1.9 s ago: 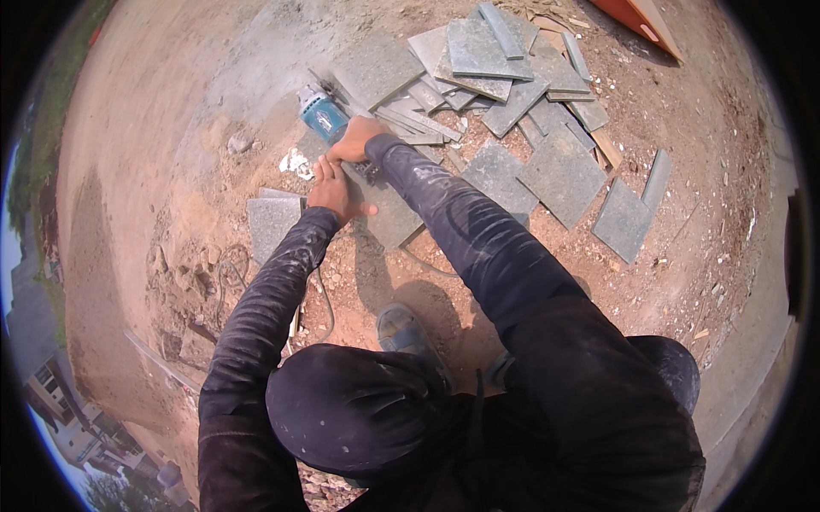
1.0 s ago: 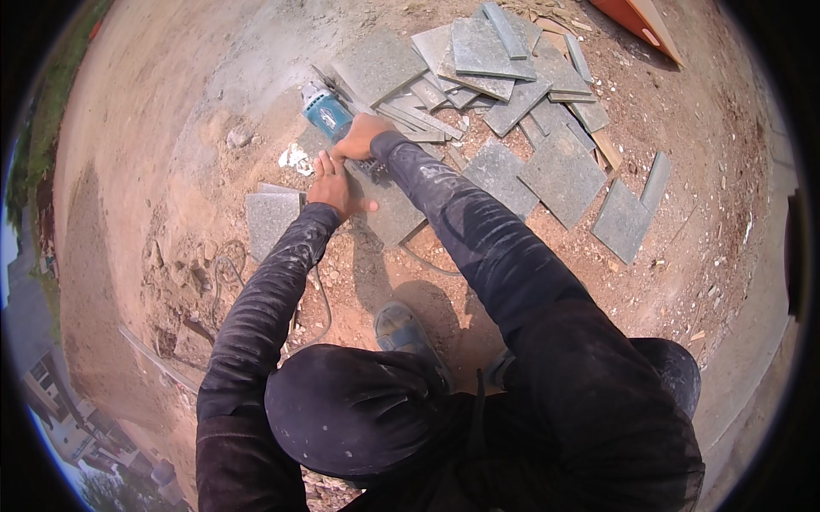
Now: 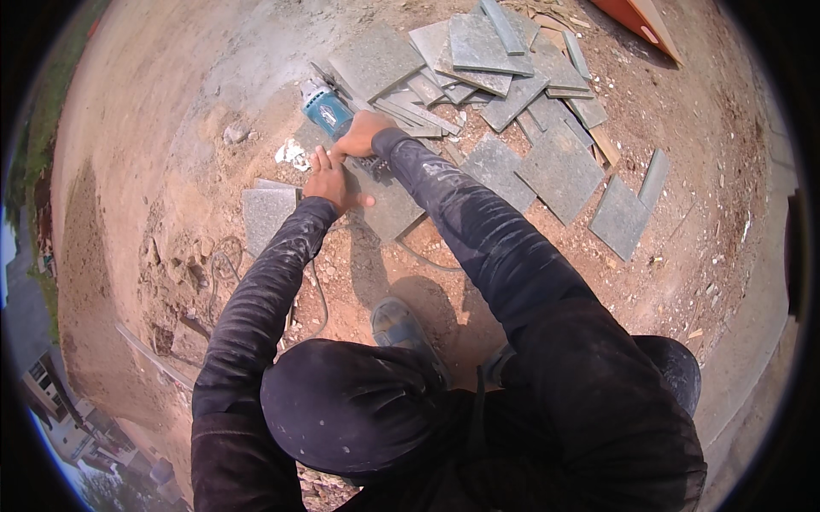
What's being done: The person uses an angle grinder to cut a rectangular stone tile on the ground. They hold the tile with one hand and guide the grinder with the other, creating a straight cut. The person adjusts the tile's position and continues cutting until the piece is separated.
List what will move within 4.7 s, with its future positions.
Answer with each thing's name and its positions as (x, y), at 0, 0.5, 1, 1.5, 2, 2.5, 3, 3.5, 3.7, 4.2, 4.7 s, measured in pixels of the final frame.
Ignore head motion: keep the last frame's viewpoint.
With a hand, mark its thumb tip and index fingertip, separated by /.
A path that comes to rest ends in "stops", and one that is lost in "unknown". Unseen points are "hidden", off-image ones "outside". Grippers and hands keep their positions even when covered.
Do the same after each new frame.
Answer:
right hand: (343, 156)/(363, 137) (346, 158)/(365, 139) (347, 159)/(365, 141) (348, 162)/(366, 142) (351, 163)/(368, 144) (353, 164)/(369, 144) (352, 167)/(368, 142) (355, 168)/(369, 144) stops

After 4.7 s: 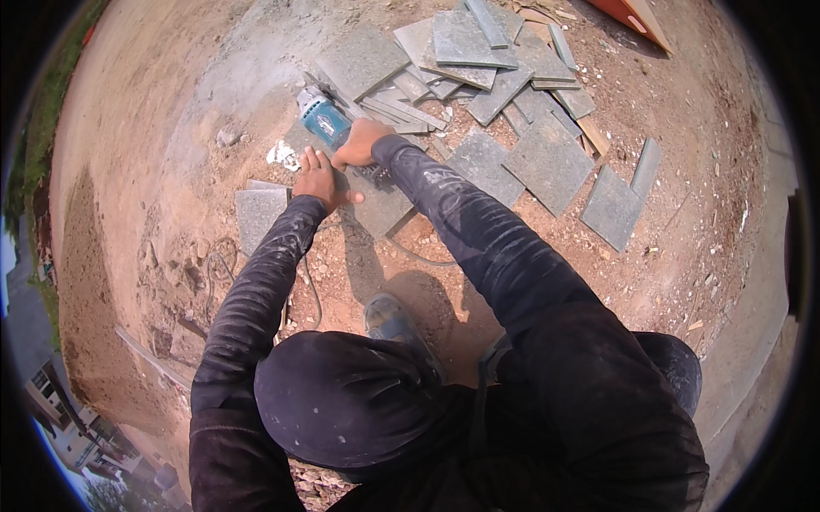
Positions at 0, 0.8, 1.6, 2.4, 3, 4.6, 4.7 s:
teal angle grinder: (324, 120) (327, 121) (330, 123) (330, 125) (332, 127) (338, 133) (339, 133)
right hand: (349, 168)/(361, 147) (351, 169)/(364, 148) (351, 170)/(369, 152) (353, 175)/(367, 155) (355, 176)/(369, 157) (358, 182)/(378, 158) (358, 182)/(378, 158)

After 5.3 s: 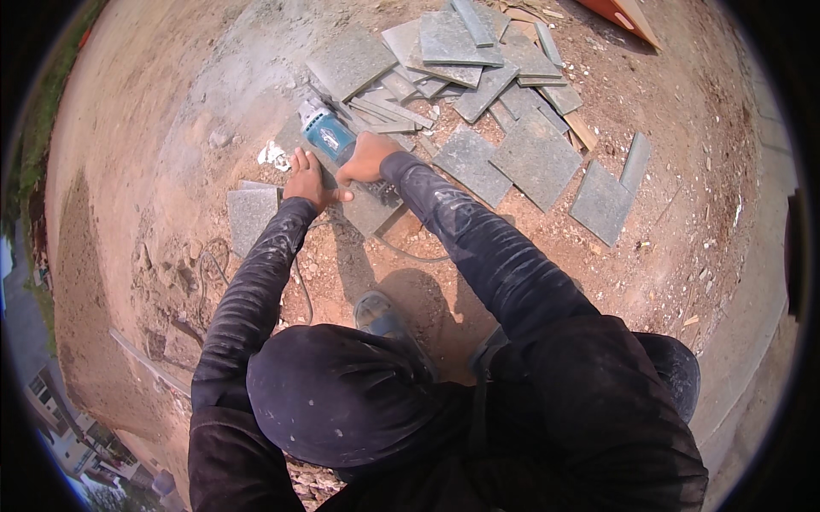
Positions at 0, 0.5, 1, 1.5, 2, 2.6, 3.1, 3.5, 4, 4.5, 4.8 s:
teal angle grinder: (328, 134) (328, 134) (331, 136) (333, 137) (334, 137) (337, 139) (339, 142) (342, 143) stops
right hand: (348, 182)/(369, 158) (349, 181)/(370, 158) (350, 182)/(371, 158) (352, 184)/(376, 159) (354, 187)/(377, 162) (359, 193)/(378, 165) (359, 195)/(380, 168) (358, 196)/(383, 170) (361, 196)/(382, 172) (367, 199)/(385, 178) (365, 202)/(386, 179)

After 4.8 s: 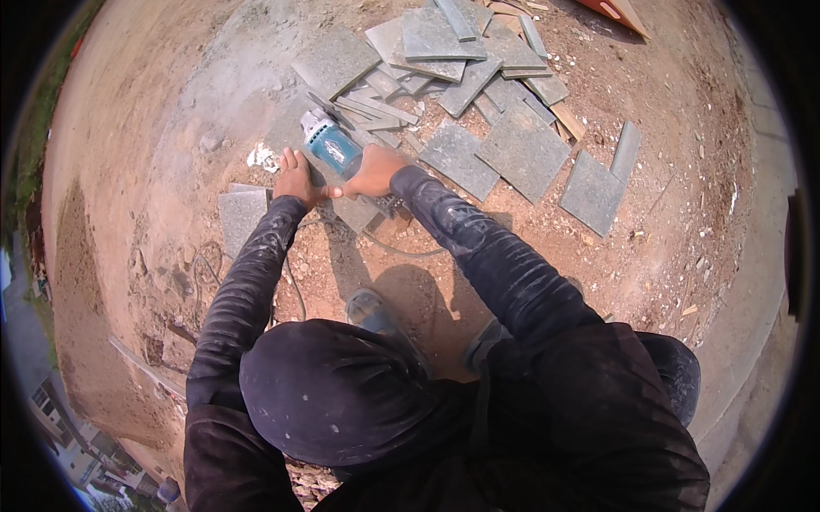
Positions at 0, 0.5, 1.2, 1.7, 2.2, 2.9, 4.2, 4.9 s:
teal angle grinder: (332, 146) (334, 148) (337, 151) (338, 153) (340, 155) (342, 157) (350, 161) (350, 163)
right hand: (352, 199)/(374, 177) (350, 202)/(376, 184) (356, 203)/(379, 178) (361, 204)/(379, 181) (365, 205)/(382, 179) (370, 208)/(384, 183) (375, 212)/(390, 186) (380, 218)/(393, 187)

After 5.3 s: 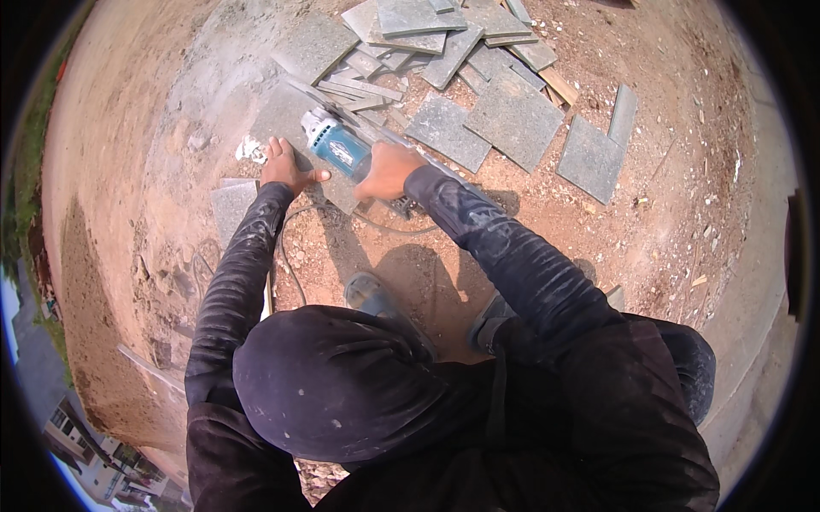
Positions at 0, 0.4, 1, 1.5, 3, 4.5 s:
teal angle grinder: (337, 146) (339, 148) (340, 150) (343, 152) (347, 157) (350, 163)
right hand: (368, 198)/(382, 166) (367, 197)/(386, 167) (370, 199)/(388, 169) (373, 201)/(391, 170) (377, 206)/(395, 174) (380, 215)/(398, 178)

